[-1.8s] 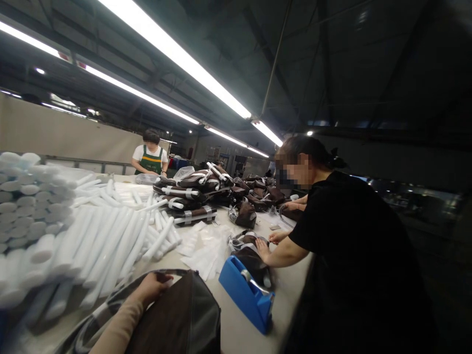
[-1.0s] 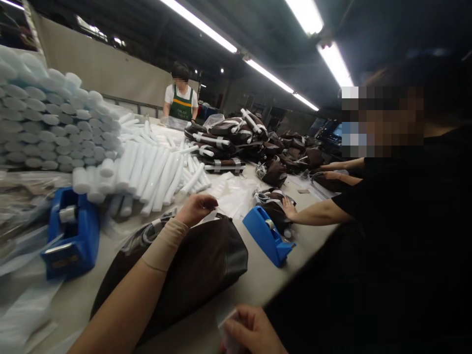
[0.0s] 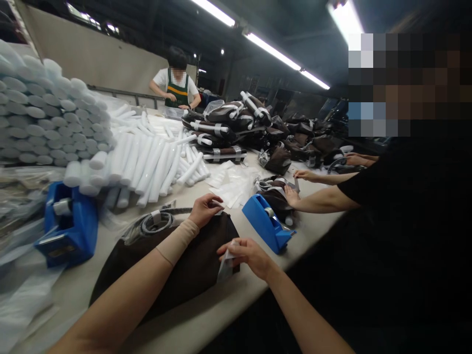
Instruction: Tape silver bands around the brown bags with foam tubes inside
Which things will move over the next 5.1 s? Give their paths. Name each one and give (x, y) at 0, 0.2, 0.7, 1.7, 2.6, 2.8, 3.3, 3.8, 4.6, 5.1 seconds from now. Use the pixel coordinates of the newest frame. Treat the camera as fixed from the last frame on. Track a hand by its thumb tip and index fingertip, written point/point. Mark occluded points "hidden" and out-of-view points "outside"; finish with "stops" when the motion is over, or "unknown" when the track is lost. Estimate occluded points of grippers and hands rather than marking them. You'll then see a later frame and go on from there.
silver-white band: (226, 264) (222, 258) (220, 254) (218, 243) (218, 246) (217, 248) (221, 240) (227, 252) (214, 235) (213, 235)
left hand: (224, 208)/(223, 203) (226, 209)/(223, 202) (225, 210)/(220, 190) (215, 233)/(217, 237) (218, 251)/(221, 240) (214, 268)/(224, 252) (229, 264)/(229, 246) (229, 272)/(232, 251) (219, 254)/(214, 243) (218, 254)/(215, 234)
right hand: (226, 251)/(221, 257) (226, 237)/(222, 242) (216, 234)/(221, 230) (216, 234)/(219, 228) (216, 229)/(219, 224) (217, 228)/(221, 223) (222, 231)/(226, 223) (218, 194)/(226, 191) (215, 231)/(220, 226) (214, 234)/(218, 230)

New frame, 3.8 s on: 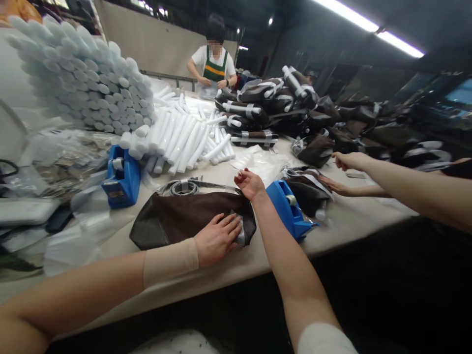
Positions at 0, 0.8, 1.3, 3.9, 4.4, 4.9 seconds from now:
silver-white band: (240, 226) (230, 209) (229, 209) (215, 202) stops
piece of clear tape: hidden hidden hidden (99, 174) (111, 191) (177, 177)
left hand: (238, 241)/(244, 225) (231, 224)/(228, 214) (230, 224)/(230, 206) unknown
right hand: (238, 170)/(247, 169) (231, 205)/(236, 202) (230, 208)/(234, 205) (95, 172)/(114, 174) (107, 191)/(122, 191) (177, 180)/(177, 182)

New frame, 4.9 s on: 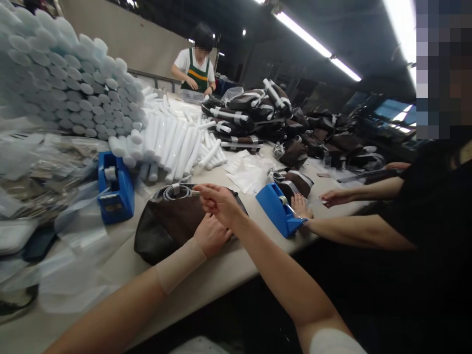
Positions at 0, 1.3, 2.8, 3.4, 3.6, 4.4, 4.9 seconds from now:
piece of clear tape: (194, 188) (231, 215) (235, 211) (231, 217) (231, 218) (232, 220) (231, 223)
right hand: (195, 190)/(193, 192) (231, 218)/(233, 216) (234, 208)/(239, 214) (230, 217)/(235, 218) (231, 219)/(236, 218) (231, 219)/(237, 224) (235, 240)/(234, 226)

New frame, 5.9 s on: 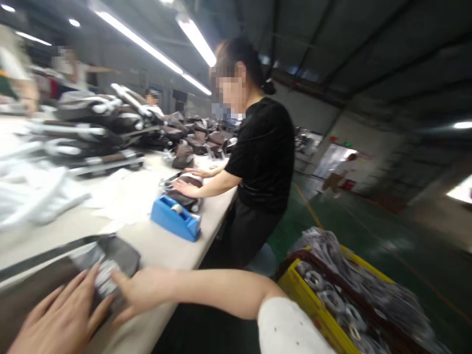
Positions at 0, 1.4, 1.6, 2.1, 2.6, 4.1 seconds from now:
brown bag: (55, 285) (55, 285) (55, 285) (55, 285) (55, 285) (122, 336)

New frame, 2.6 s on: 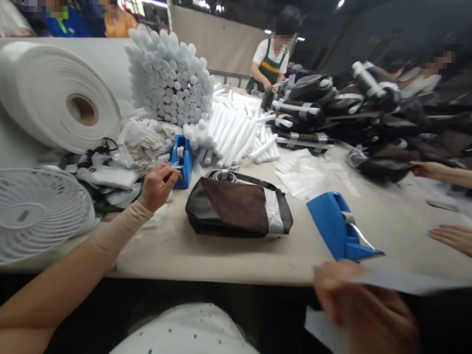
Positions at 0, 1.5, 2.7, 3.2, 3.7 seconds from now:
brown bag: (237, 206) (253, 256) hidden hidden (223, 224)
left hand: (179, 172)/(181, 175) (205, 216)/(211, 213) unknown
right hand: (321, 269)/(298, 265) (379, 184)/(363, 198) unknown

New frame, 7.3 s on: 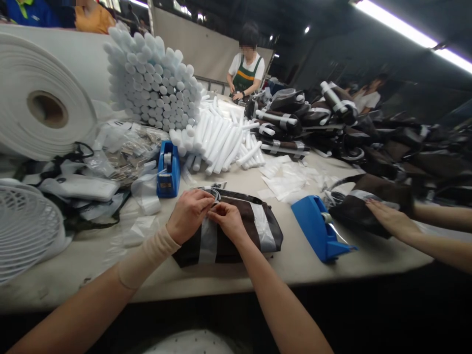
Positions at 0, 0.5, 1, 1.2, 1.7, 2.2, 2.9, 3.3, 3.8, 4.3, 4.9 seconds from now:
silver-white band: (209, 236) (211, 232) (209, 231) (208, 244) (209, 227) (210, 223) (210, 227) (210, 230) (216, 224) (213, 231) (213, 231)
left hand: (212, 204)/(216, 205) (212, 223)/(215, 222) (215, 235)/(215, 227) (214, 236)/(214, 231) (214, 236)/(215, 227) (214, 235)/(216, 225) (212, 237)/(214, 229) (210, 242)/(216, 229) (214, 245)/(219, 226) (220, 251)/(221, 225) (219, 251)/(218, 223)
right hand: (207, 213)/(212, 216) (217, 216)/(216, 214) (220, 204)/(217, 201) (209, 212)/(203, 208) (213, 201)/(206, 202) (219, 202)/(215, 201) (219, 232)/(218, 233) (219, 233)/(216, 233) (232, 199)/(231, 197) (199, 174)/(200, 175) (162, 166)/(168, 170)

